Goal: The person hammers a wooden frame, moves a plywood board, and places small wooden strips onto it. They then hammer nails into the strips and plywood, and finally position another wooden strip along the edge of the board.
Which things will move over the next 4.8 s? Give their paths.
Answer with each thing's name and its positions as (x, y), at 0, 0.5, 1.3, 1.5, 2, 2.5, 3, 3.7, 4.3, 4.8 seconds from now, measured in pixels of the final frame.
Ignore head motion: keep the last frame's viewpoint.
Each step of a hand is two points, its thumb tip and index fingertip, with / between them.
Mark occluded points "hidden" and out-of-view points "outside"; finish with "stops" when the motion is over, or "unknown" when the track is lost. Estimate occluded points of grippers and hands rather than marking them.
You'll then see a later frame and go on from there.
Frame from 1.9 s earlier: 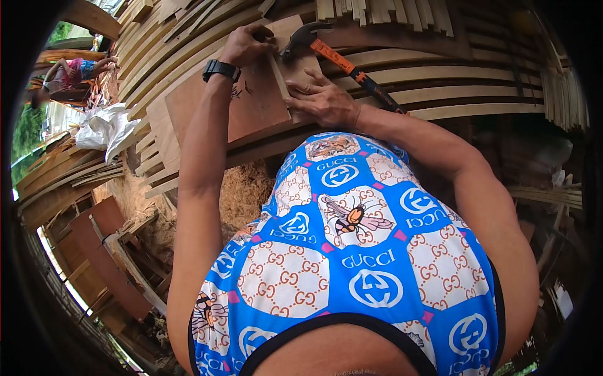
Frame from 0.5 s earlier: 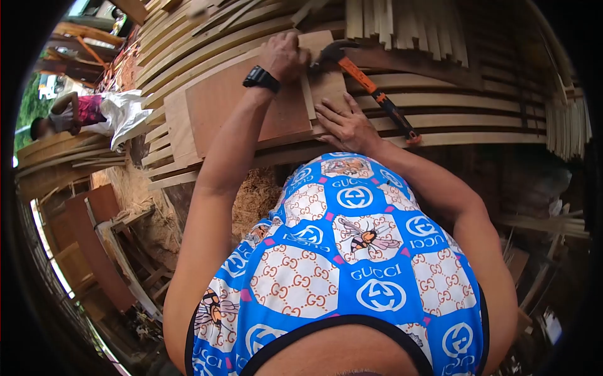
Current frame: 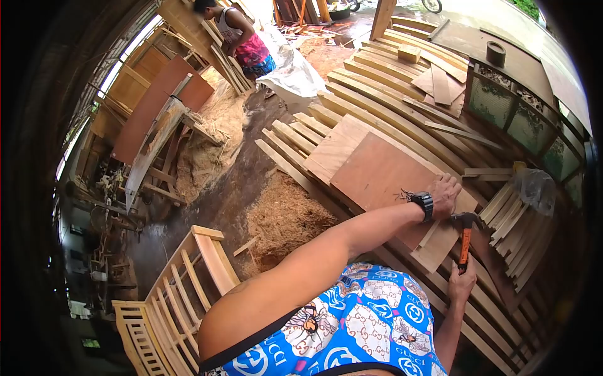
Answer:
claw hammer with orange and black handle: (464, 250) (479, 252) (443, 272) stops
short pale wooden strip: (432, 230) (447, 233) (446, 251) stops
short pale wooden strip: hidden hidden (523, 241) (523, 241) (525, 233) (521, 226) (509, 230) (343, 152) (373, 160) (373, 164)
left hand: (452, 201)/(454, 192) (454, 200)/(451, 186) (459, 202)/(459, 193) (459, 200)/(457, 193) (456, 202)/(453, 196) (454, 207)/(454, 201) (469, 229)/(466, 221) (344, 143)/(342, 136) (378, 160)/(374, 154) (371, 172)/(372, 165)
right hand: (455, 265)/(469, 253) (458, 262)/(462, 259) (505, 261)/(510, 258) (505, 256)/(514, 250) (503, 249)/(510, 239) (507, 244)/(513, 234) (497, 252)/(498, 243) (450, 249)/(455, 238) (417, 165)/(421, 152) (408, 153)/(410, 145)

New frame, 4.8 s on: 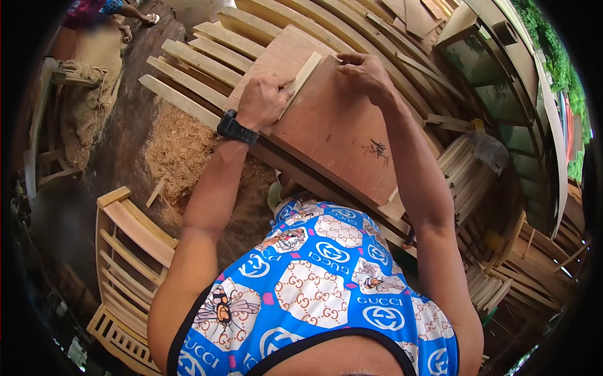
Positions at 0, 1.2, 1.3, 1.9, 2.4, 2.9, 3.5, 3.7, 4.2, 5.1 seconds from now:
short pale wooden strip: (298, 83) (293, 101) (293, 101) (292, 102) (294, 103) (293, 101) (290, 102) (289, 104) (311, 102) (279, 94)
left hand: (291, 90)/(292, 80) (274, 129)/(275, 119) (274, 129)/(274, 120) (277, 135)/(275, 127) (277, 138)/(275, 132) (275, 140)/(275, 132) (282, 160)/(274, 132) (281, 161)/(275, 137) (290, 157)/(281, 135) (294, 68)/(297, 57)
right hand: (339, 67)/(339, 57) (333, 73)/(339, 66) (334, 73)/(340, 66) (333, 74)/(338, 68) (336, 78)/(342, 65) (337, 79)/(334, 63) (338, 77)/(334, 67) (339, 77)/(333, 71) (341, 83)/(340, 68) (439, 180)/(445, 173)

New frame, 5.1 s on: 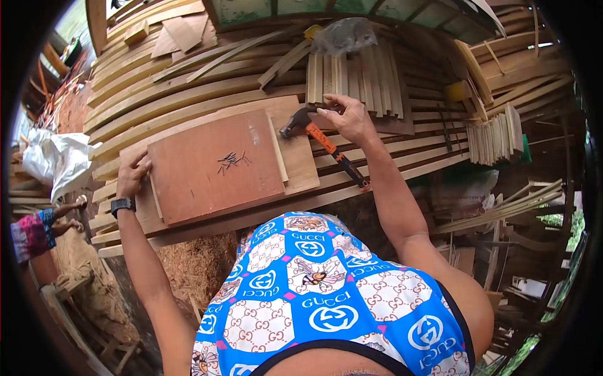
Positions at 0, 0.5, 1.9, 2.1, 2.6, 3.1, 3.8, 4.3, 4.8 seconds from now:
short pale wooden strip: (154, 191) (146, 191) (137, 199) (139, 196) (146, 191) (151, 185) (151, 184) (150, 185) (151, 196)
long pale wooden strip: hidden (372, 74) (354, 51) (280, 71) (197, 110) (190, 117) (197, 117) stops
left hand: (149, 162)/(147, 151) (142, 164)/(140, 153) (133, 170)/(131, 160) (135, 168)/(134, 158) (137, 156)/(140, 154) (138, 147)/(142, 138) (140, 147)/(142, 139) (142, 149)/(144, 143) (144, 149)/(142, 148)
right hand: (319, 113)/(325, 98) (364, 103)/(369, 96) (357, 96)/(366, 103) (319, 105)/(328, 101) (248, 111)/(247, 96) (234, 110)/(231, 96) (251, 85)/(249, 84) (257, 99)/(251, 93) (261, 102)/(260, 91)

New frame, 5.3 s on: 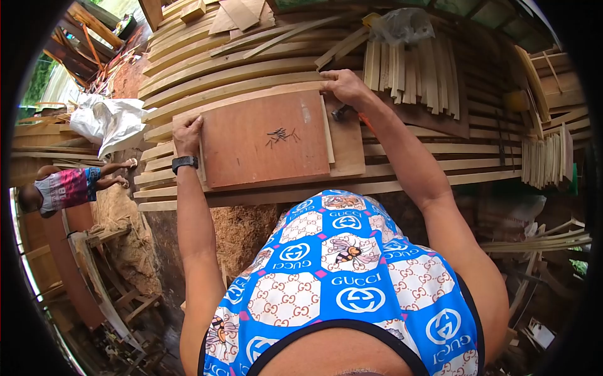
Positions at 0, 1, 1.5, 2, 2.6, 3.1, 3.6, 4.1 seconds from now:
reddish-brown plywood board: (266, 138) (236, 146) (232, 144) (230, 144) (228, 142) (228, 143) (233, 141) (234, 140)
short pale wooden strip: (202, 155) (185, 160) (177, 157) (168, 156) (169, 153) (171, 154) (177, 152) (182, 147)
long pale wooden strip: (260, 93) (216, 105) (218, 104) (215, 106) (214, 105) (214, 104) (220, 101) (226, 96)
left hand: (200, 116)/(199, 115) (204, 124)/(201, 118) (205, 125)/(205, 119) (201, 126)/(201, 120) (203, 126)/(202, 119) (204, 125)/(203, 118) stops
right hand: (321, 84)/(321, 76) (273, 99)/(272, 87) (296, 92)/(306, 80) (298, 93)/(311, 84) (299, 93)/(305, 89) (297, 93)/(305, 89) (297, 93)/(305, 92) (306, 89)/(307, 78)

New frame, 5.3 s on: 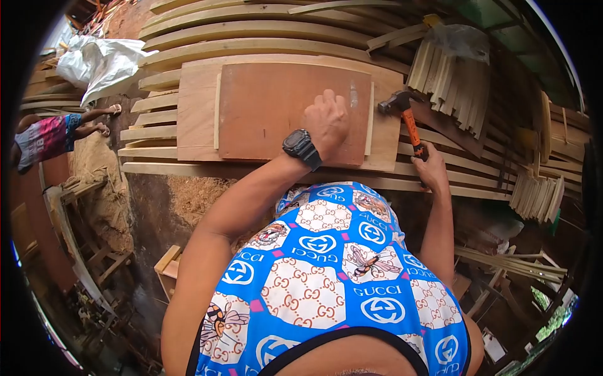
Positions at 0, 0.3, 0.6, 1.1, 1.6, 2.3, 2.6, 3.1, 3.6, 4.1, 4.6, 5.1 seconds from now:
claw hammer with orange and black handle: (415, 139) (421, 138) (426, 126) (342, 100) (301, 94) (285, 91) (307, 90) (338, 102) (310, 65) (325, 68) (442, 104) (433, 97)
short pale wooden strip: (217, 111) (217, 111) (217, 111) (217, 111) (217, 111) (217, 111) (217, 111) (194, 129) (188, 127) (192, 126) (214, 107) (214, 108)
long pale wooden strip: (297, 59) (297, 59) (297, 59) (297, 59) (297, 59) (297, 59) (297, 59) (297, 59) (297, 59) (290, 75) (317, 80) (316, 77)
small dark nail: hidden (322, 87) (235, 78) (225, 62) (231, 65) (236, 67) (235, 72) (235, 72) hidden hidden hidden hidden
left hand: (339, 109)/(335, 108) (321, 87)/(319, 88) (229, 72)/(233, 69) (225, 61)/(224, 61) (231, 65)/(231, 65) (235, 67)/(231, 65) (235, 69)/(225, 57) (227, 93)/(223, 70) (227, 94)/(221, 74) (228, 98)/(223, 86) (234, 94)/(230, 80) (233, 94)/(230, 79)
right hand: (414, 158)/(421, 142) (415, 155)/(421, 156) (412, 142)/(417, 148) (325, 128)/(336, 127) (288, 119)/(293, 93) (277, 108)/(274, 68) (297, 110)/(293, 73) (320, 131)/(319, 100) (282, 83)/(294, 71) (296, 78)/(308, 70) (422, 88)/(427, 90) (411, 82)/(416, 83)

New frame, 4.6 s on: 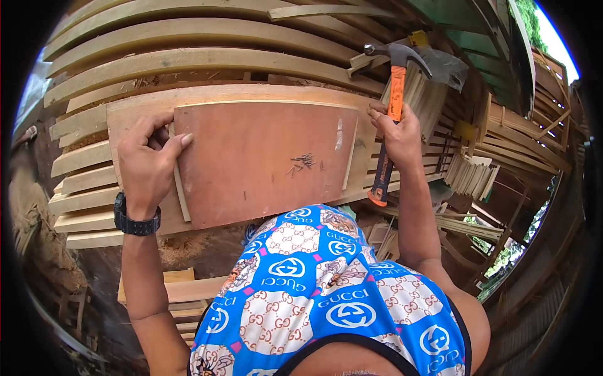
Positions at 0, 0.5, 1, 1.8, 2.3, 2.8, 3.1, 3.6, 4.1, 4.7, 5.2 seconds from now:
claw hammer with orange and black handle: (393, 122) (385, 117) (384, 112) (384, 112) (385, 111) (385, 110) (385, 111) (301, 154) (270, 153) (266, 147) (258, 158)
short pale wooden strip: (178, 179) (179, 180) (167, 190) (164, 186) (163, 188) (160, 188) (162, 185) (164, 188) (164, 193) (167, 196) (172, 202)
left hand: (183, 138)/(175, 119) (183, 138)/(174, 118) (181, 139)/(169, 123) (182, 139)/(167, 123) (181, 140)/(167, 109) (180, 140)/(168, 110) (182, 139)/(170, 110) (184, 137)/(173, 112) (185, 131)/(174, 105) (187, 135)/(173, 110) (183, 130)/(171, 104)
right hand: (378, 111)/(380, 108) (369, 105)/(371, 102) (364, 107)/(370, 102) (366, 107)/(371, 102) (367, 107)/(372, 102) (368, 108)/(372, 102) (366, 106)/(371, 102) (301, 170)/(293, 123) (275, 170)/(249, 146) (269, 167)/(245, 135) (264, 171)/(237, 142)

